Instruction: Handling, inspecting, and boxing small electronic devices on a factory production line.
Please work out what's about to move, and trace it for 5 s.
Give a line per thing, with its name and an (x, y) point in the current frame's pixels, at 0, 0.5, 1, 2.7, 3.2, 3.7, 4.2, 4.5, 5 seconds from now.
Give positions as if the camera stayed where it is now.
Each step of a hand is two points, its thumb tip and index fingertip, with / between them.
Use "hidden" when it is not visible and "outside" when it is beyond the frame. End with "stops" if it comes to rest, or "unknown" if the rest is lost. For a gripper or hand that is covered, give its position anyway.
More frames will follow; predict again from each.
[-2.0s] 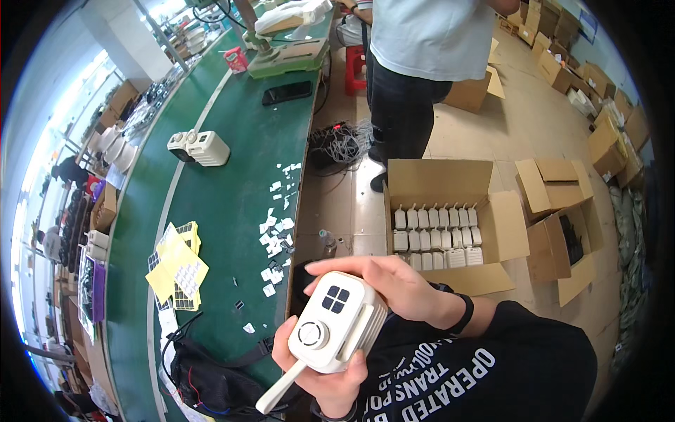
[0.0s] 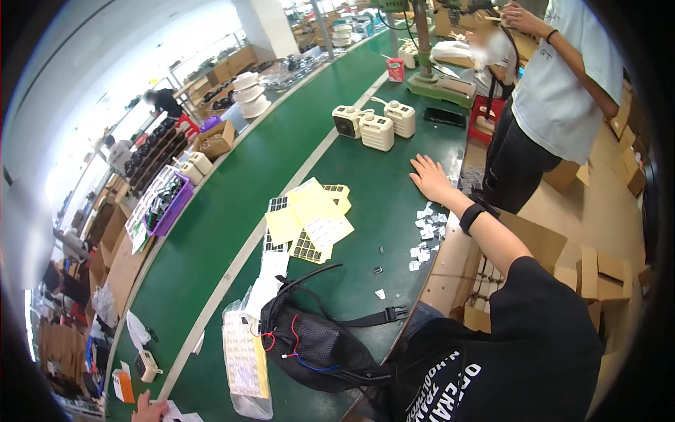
cream portable speaker with strap: (147, 366) (147, 366) (147, 366) hidden (245, 328) (316, 354) (289, 344) (286, 347) (260, 335)
right hand: (415, 177)/(417, 161) (407, 177)/(409, 163) (400, 180)/(402, 166) (287, 242)/(279, 203) (324, 361)/(281, 302) (363, 379)/(305, 320) (317, 316)/(279, 305) (311, 315)/(277, 307) (309, 310)/(270, 307)

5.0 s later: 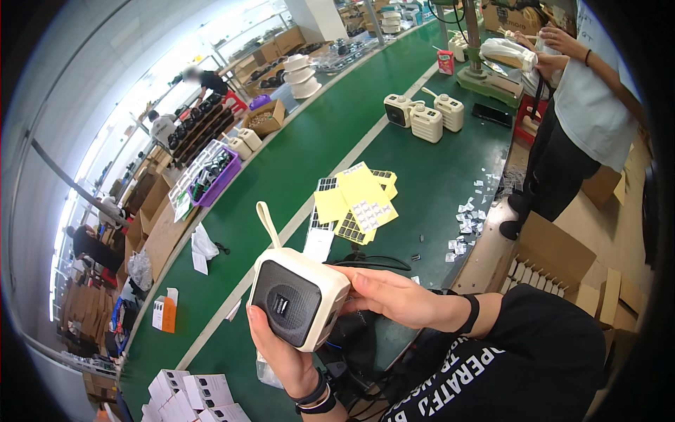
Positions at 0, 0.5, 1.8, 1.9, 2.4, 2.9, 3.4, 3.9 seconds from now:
cream portable speaker with strap: (298, 300) (309, 283) (329, 329) (329, 330) (329, 326) (332, 328) (327, 322) (326, 296)
left hand: (245, 307)/(265, 287) (263, 322)/(271, 277) (303, 342)/(270, 309) (292, 344)/(272, 308) (303, 342)/(290, 306) (345, 346)/(275, 306) (327, 336)/(269, 306) (311, 334)/(282, 283)
right hand: (354, 274)/(318, 270) (336, 314)/(325, 281) (350, 362)/(350, 333) (350, 363)/(349, 336) (354, 356)/(349, 349) (355, 364)/(358, 329) (352, 356)/(355, 322) (350, 331)/(349, 323)

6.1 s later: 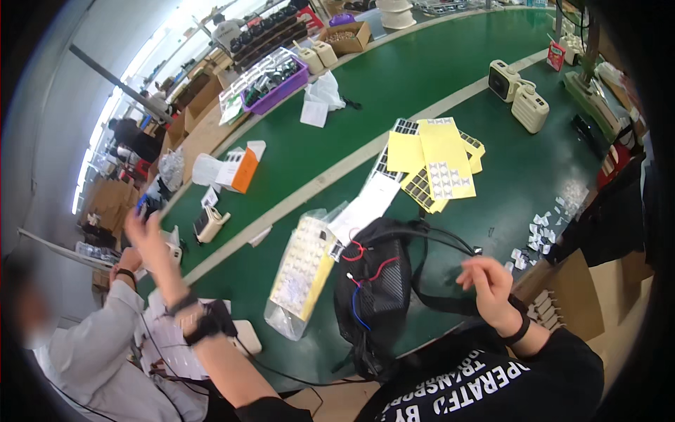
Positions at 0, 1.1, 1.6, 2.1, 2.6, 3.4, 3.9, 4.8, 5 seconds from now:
cream portable speaker with strap: (210, 224) (294, 196) (412, 308) (413, 339) (401, 294) (415, 301) (420, 309) (393, 359) (401, 361)
left hand: (159, 226)/(143, 220) (232, 197)/(238, 186) (433, 409)/(438, 391) (377, 358)/(368, 284) (339, 297)/(336, 230) (317, 297)/(354, 233) (312, 300)/(356, 234) (288, 352)/(320, 269) (304, 363)/(324, 273)
right hand: (474, 267)/(466, 263) (454, 287)/(458, 244) (432, 373)/(403, 245) (467, 335)/(387, 313) (442, 244)/(374, 269) (448, 239)/(371, 260) (451, 244)/(372, 270) (434, 372)/(445, 246) (428, 356)/(415, 280)

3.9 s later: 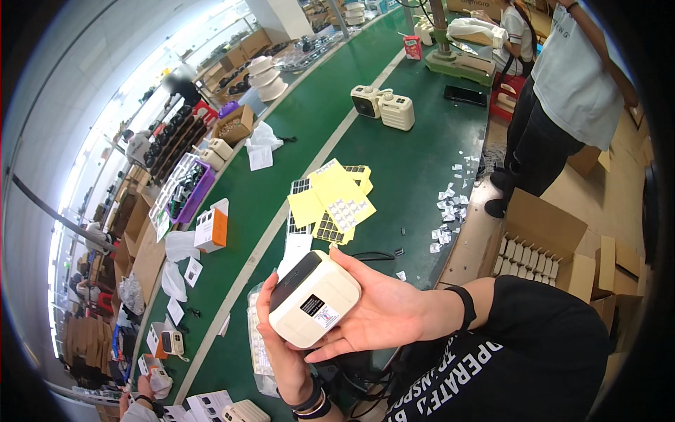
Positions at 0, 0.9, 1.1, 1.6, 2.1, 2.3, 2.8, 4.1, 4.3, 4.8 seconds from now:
cream portable speaker with strap: (314, 300) (300, 334) (311, 336) (317, 321) (314, 327) (314, 325) (355, 168) (404, 146) stops
cream portable speaker with strap: (173, 342) (173, 342) (173, 342) (173, 342) (173, 342) (173, 342) (173, 342) (169, 328) (182, 313) (186, 334)
left hand: (250, 324)/(273, 277) (255, 371)/(261, 312) (271, 378)/(267, 315) (285, 352)/(278, 303) (250, 352)/(275, 305) (250, 349)/(274, 302) (284, 350)/(244, 313) outside outside outside
right hand: (333, 252)/(286, 294) (340, 335)/(303, 253) (329, 325)/(289, 279) (326, 259)/(298, 272) (333, 292)/(295, 264) (334, 292)/(296, 261) (364, 179)/(372, 153) (200, 319)/(206, 307) (206, 324)/(206, 309) (187, 285)/(199, 288)

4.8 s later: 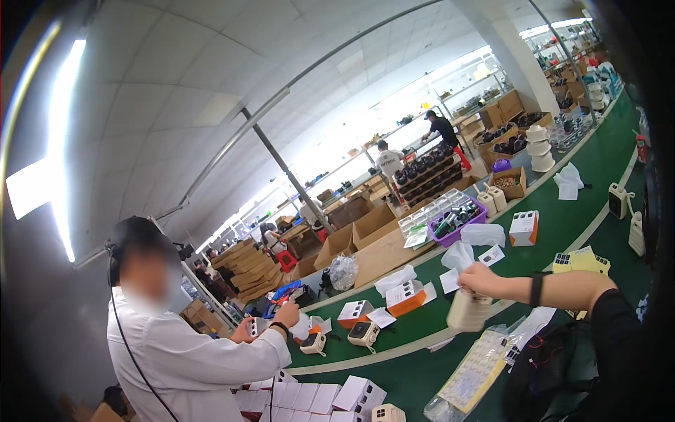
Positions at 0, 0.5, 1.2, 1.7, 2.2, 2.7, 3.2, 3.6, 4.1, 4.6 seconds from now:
cream portable speaker with strap: (469, 310) (622, 326) hidden (606, 320) (592, 333) (580, 331) (565, 339) (555, 342) (563, 350) (556, 364)
right hand: (461, 281)/(466, 290) (610, 285)/(612, 303) (638, 247)/(634, 276) (610, 289)/(601, 307) (583, 357)/(594, 306) (603, 317)/(576, 302) (588, 336)/(571, 305) (563, 370)/(568, 308) (554, 392)/(593, 305) (586, 343)/(577, 325)

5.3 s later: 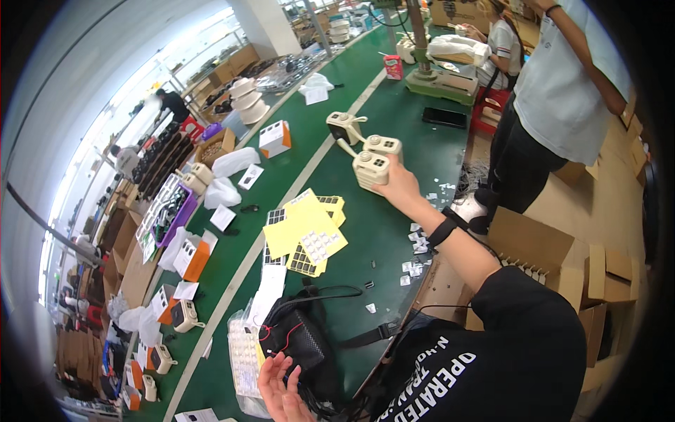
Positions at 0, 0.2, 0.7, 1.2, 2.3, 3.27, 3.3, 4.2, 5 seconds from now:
cream portable speaker with strap: (373, 171) (373, 171) (355, 199) stops
cream portable speaker with strap: (185, 315) (185, 315) (185, 315) (188, 307) (310, 414) (281, 390) (282, 390) (251, 383) (269, 393)
left hand: (283, 389)/(268, 360) (283, 395)/(268, 364) (268, 415)/(259, 393) outside/(257, 413) (278, 410)/(295, 373) (287, 418)/(246, 389) (277, 416)/(243, 385) (227, 413)/(221, 380) outside/(253, 379)
right hand: (374, 187)/(387, 158) (368, 184)/(377, 148) outside (204, 321)/(206, 310) (293, 388)/(305, 388) (304, 401)/(271, 357) (299, 396)/(269, 356) (291, 394)/(256, 347) (304, 410)/(270, 380)

